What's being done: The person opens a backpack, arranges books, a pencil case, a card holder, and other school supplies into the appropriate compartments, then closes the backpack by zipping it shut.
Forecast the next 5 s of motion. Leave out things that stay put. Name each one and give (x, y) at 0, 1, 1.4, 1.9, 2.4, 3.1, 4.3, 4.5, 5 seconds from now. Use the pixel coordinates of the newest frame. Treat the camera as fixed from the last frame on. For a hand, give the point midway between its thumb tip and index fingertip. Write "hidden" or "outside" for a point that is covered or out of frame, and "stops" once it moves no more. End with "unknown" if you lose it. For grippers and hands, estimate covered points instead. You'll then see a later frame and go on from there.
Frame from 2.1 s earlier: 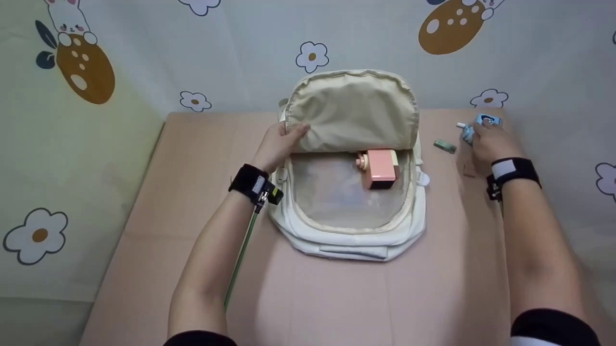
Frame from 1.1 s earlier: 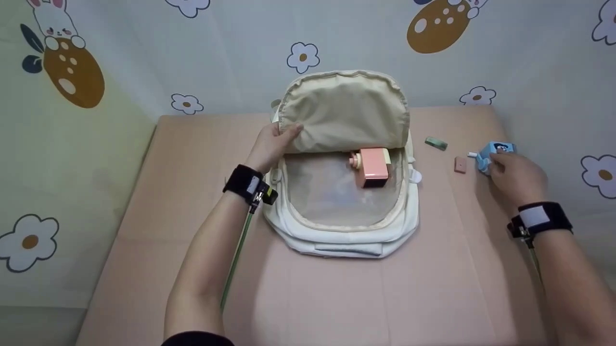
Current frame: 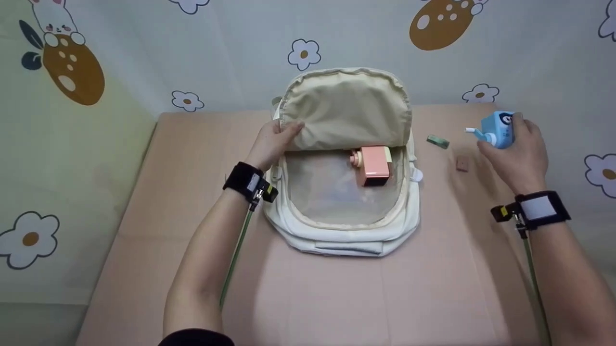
blue pencil sharpener: (497, 130) (314, 173) (312, 172) (314, 168) (322, 183) (322, 183) hidden hidden hidden
left hand: (293, 133) (297, 130) (297, 130) (296, 128) (300, 129) (335, 174) (341, 221) (342, 221) (340, 215)
right hand: (494, 129) (323, 175) (317, 177) (313, 176) (332, 197) (361, 208) (386, 221) (386, 218) (383, 209)

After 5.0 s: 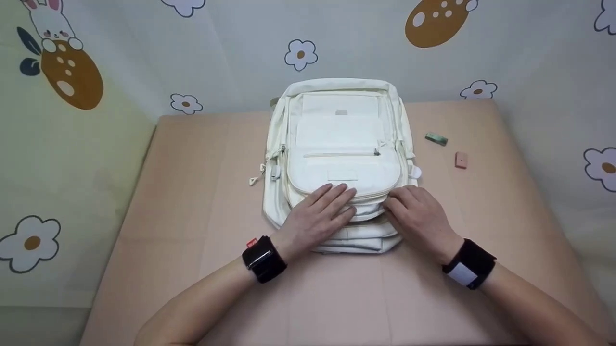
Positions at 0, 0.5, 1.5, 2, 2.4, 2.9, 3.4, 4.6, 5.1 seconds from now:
left hand: (340, 214) (340, 216) (299, 221) (276, 163) (280, 154) (276, 154) (275, 163) stops
right hand: (383, 207) (382, 214) (306, 205) (304, 204) (303, 205) (304, 204) (305, 203) (320, 207) (324, 207)

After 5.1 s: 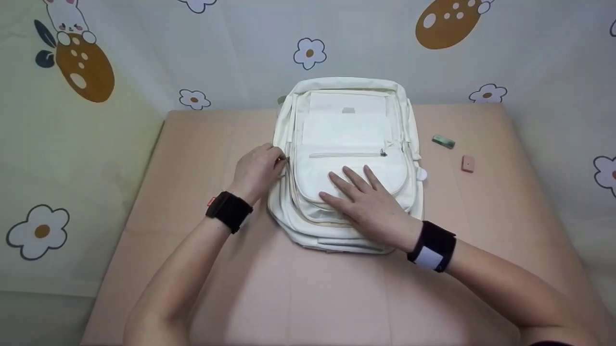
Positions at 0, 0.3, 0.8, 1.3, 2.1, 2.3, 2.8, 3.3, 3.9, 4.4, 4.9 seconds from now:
left hand: (281, 164) (280, 168) (281, 184) (282, 194) (282, 194) (281, 194) (284, 206) (293, 220) (292, 221) (291, 222) (300, 231)

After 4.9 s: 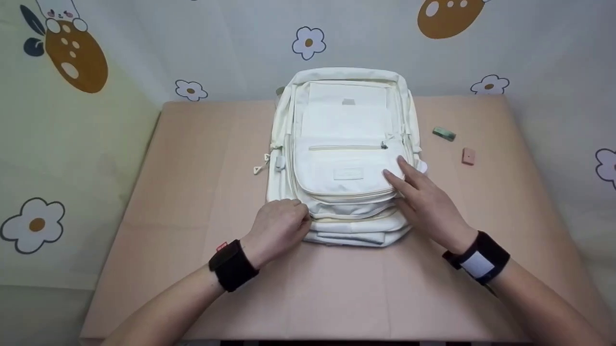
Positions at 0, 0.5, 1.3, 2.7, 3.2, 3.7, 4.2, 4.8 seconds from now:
left hand: (299, 224) (320, 227) (319, 227) (352, 230) (318, 217) (311, 213) stops
right hand: (388, 190) (388, 190) (396, 186) (393, 188) (393, 187) (390, 199) (363, 231) (386, 223)

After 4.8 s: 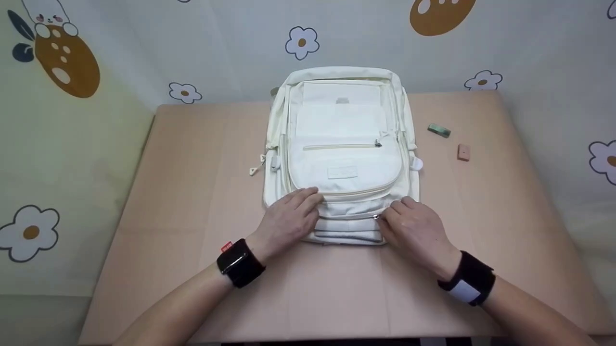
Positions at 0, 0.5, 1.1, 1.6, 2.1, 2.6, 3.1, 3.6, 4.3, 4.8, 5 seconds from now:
left hand: (308, 212) (310, 212) (368, 214) stops
right hand: (383, 221) (402, 213) (401, 212) (402, 214) (412, 200) (416, 182) (413, 188) (413, 185) (415, 163) stops

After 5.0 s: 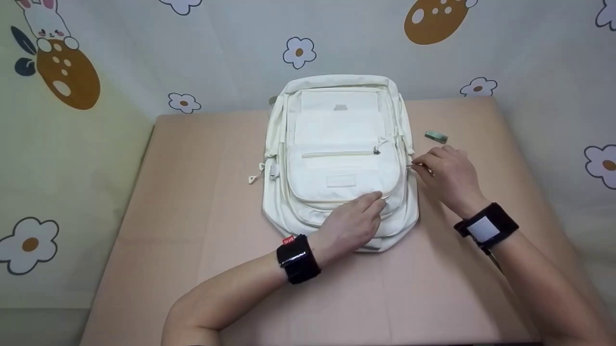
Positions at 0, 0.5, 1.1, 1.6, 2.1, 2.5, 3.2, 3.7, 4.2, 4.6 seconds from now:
left hand: (367, 218) (368, 217) (366, 217) (366, 216) (367, 218) (366, 218) (366, 218) (367, 217) (382, 192) (379, 188)
right hand: (410, 168) (410, 165) (407, 145) (404, 139) (395, 130) (390, 133) (405, 143) (396, 150) stops

